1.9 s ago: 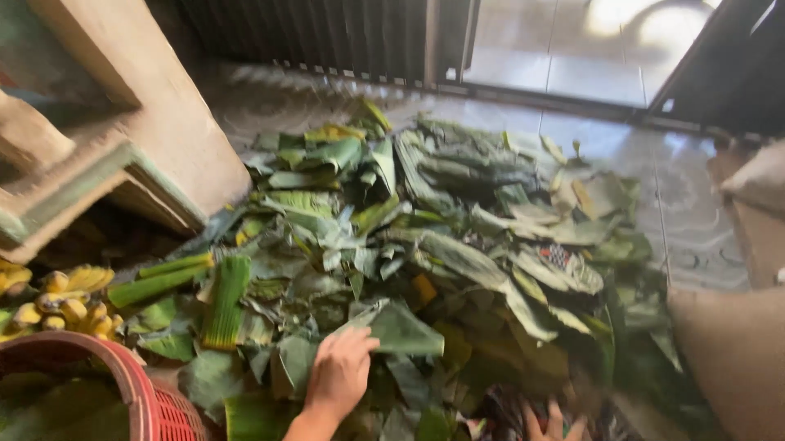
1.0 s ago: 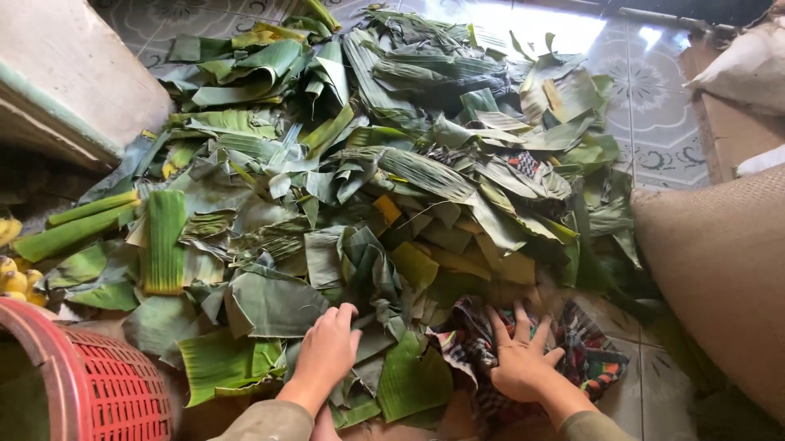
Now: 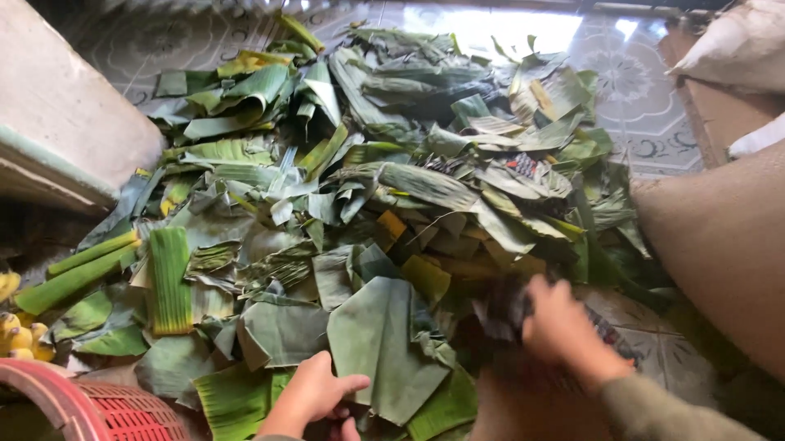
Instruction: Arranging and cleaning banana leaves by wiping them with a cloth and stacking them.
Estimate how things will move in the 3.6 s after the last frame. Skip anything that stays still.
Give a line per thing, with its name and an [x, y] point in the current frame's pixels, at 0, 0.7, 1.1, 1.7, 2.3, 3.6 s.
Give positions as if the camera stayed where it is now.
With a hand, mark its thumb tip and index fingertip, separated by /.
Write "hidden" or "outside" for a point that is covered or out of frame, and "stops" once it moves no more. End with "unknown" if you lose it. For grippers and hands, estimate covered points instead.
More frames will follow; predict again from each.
patterned multicolored cloth: [540, 325] [343, 302] [409, 329] [558, 318] [462, 314] [512, 315]
gray-green banana leaf piece: [383, 347] [350, 331] [383, 351] [422, 339] [405, 392] [424, 359]
left hand: [361, 385]/[351, 383] [333, 370]/[335, 384] [354, 362]/[336, 383] [391, 402]/[404, 362] [382, 386]/[354, 363] [389, 366]/[378, 354]
right hand: [536, 323]/[536, 292] [413, 314]/[402, 299] [440, 352]/[420, 336] [560, 337]/[567, 299] [437, 367]/[401, 332] [523, 336]/[512, 316]

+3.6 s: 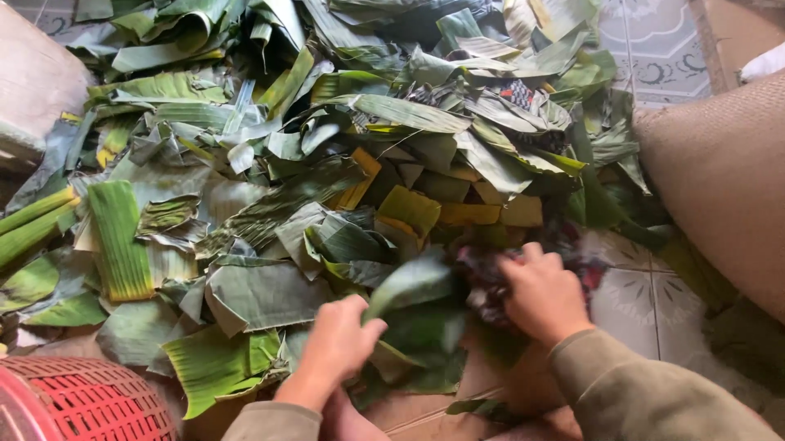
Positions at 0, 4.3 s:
patterned multicolored cloth: [521, 279] [546, 326]
left hand: [378, 326]/[366, 314] [387, 308]/[389, 296]
right hand: [518, 287]/[507, 267] [481, 314]/[490, 281]

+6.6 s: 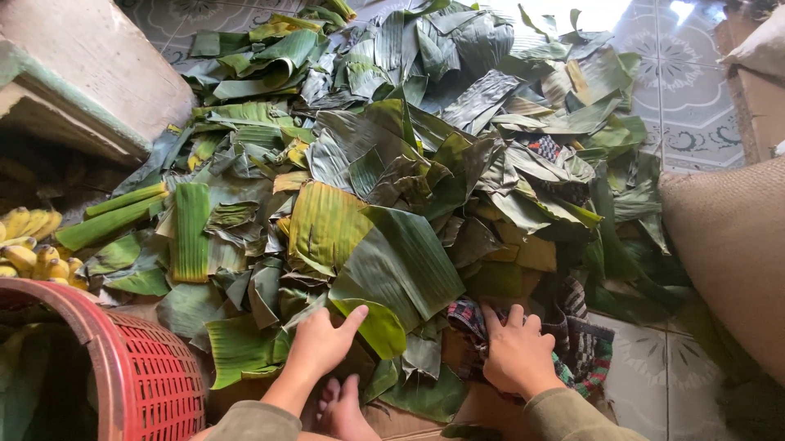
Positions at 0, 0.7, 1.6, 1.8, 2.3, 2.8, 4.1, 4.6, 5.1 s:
broad green banana leaf piece: [392, 276] [431, 272] [387, 298] [389, 297] [384, 285] [386, 311] [398, 331] [394, 330] [431, 343]
left hand: [360, 312]/[338, 334] [372, 313]/[388, 282] [408, 357]/[374, 351] [416, 351]/[375, 351] [400, 353]/[404, 334] [411, 408]/[411, 370] [432, 434]/[434, 389] [417, 428]/[429, 385] [398, 432]/[388, 371]
right hand: [498, 352]/[488, 304] [497, 353]/[487, 305] [500, 349]/[491, 302] [501, 352]/[491, 302] [499, 351]/[491, 303] [500, 352]/[491, 302] [501, 353]/[492, 300] [450, 325]/[475, 325] [516, 328]/[515, 295]

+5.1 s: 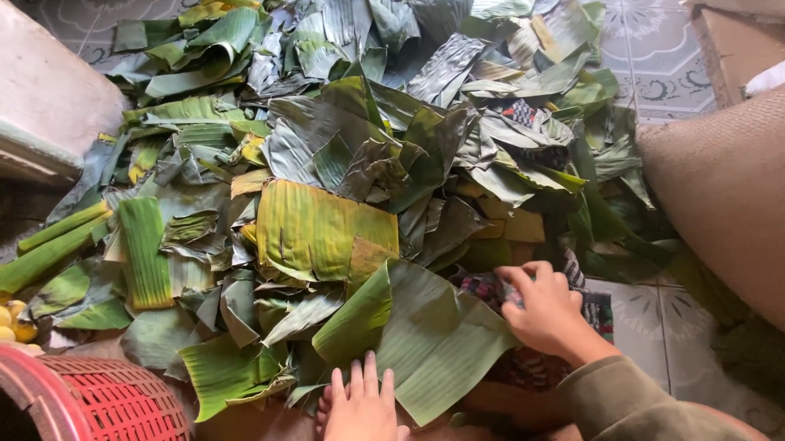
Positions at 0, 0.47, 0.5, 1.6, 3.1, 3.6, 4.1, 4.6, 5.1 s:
patterned multicolored cloth: [540, 325] [535, 310] [535, 309] [565, 285] [587, 298] [588, 294] [591, 296] [592, 288] [390, 269]
broad green banana leaf piece: [423, 333] [423, 344] [422, 343] [422, 343] [428, 352] [431, 367] [426, 361] [413, 347] [382, 341]
left hand: [402, 429]/[383, 370] [392, 421]/[380, 363] [392, 421]/[381, 365] [364, 365]/[361, 359] [357, 357]/[352, 303] [353, 356]/[350, 339] [328, 332]/[330, 322] [372, 420]/[364, 362] [371, 393]/[367, 364]
right hand: [508, 309]/[502, 275] [536, 307]/[526, 259] [536, 305]/[530, 257] [539, 322]/[550, 298] [558, 328]/[568, 309] [558, 327]/[566, 310] [560, 329]/[569, 314] [548, 310]/[546, 279] [379, 314]/[372, 301]

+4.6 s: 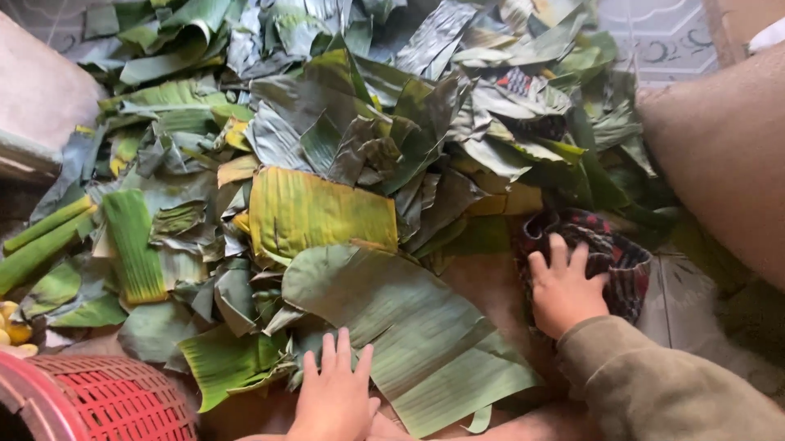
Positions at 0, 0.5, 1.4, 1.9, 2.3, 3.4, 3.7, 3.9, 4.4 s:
patterned multicolored cloth: [586, 263] [384, 254] [545, 311] [561, 306] [563, 307] [546, 292] stops
broad green banana leaf piece: [411, 331] [380, 327] [430, 339] [451, 345] [460, 354] outside outside outside hidden
left hand: [371, 404]/[361, 347] [370, 377]/[365, 349] [369, 338]/[357, 322] [438, 333]/[424, 303] [459, 302]/[456, 289] unknown
right hand: [543, 287]/[540, 257] [373, 299]/[365, 287] [554, 352]/[559, 347] [553, 340]/[560, 338] [553, 343]/[557, 342] [541, 340]/[545, 338] [539, 337]/[542, 335] [532, 333]/[537, 329] [522, 322]/[530, 325]

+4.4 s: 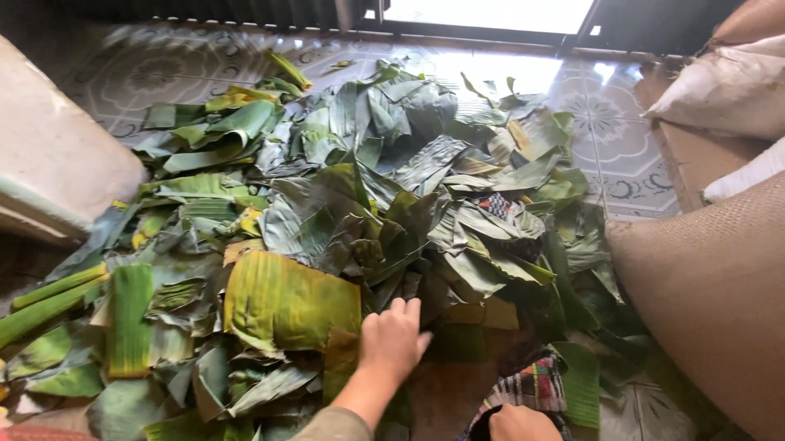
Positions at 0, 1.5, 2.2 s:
patterned multicolored cloth: [525, 394] [525, 395] [523, 422]
long ribbed pale banana leaf: [399, 279] [272, 369] [255, 378]
left hand: [421, 334]/[407, 305] [332, 440]/[338, 405] outside

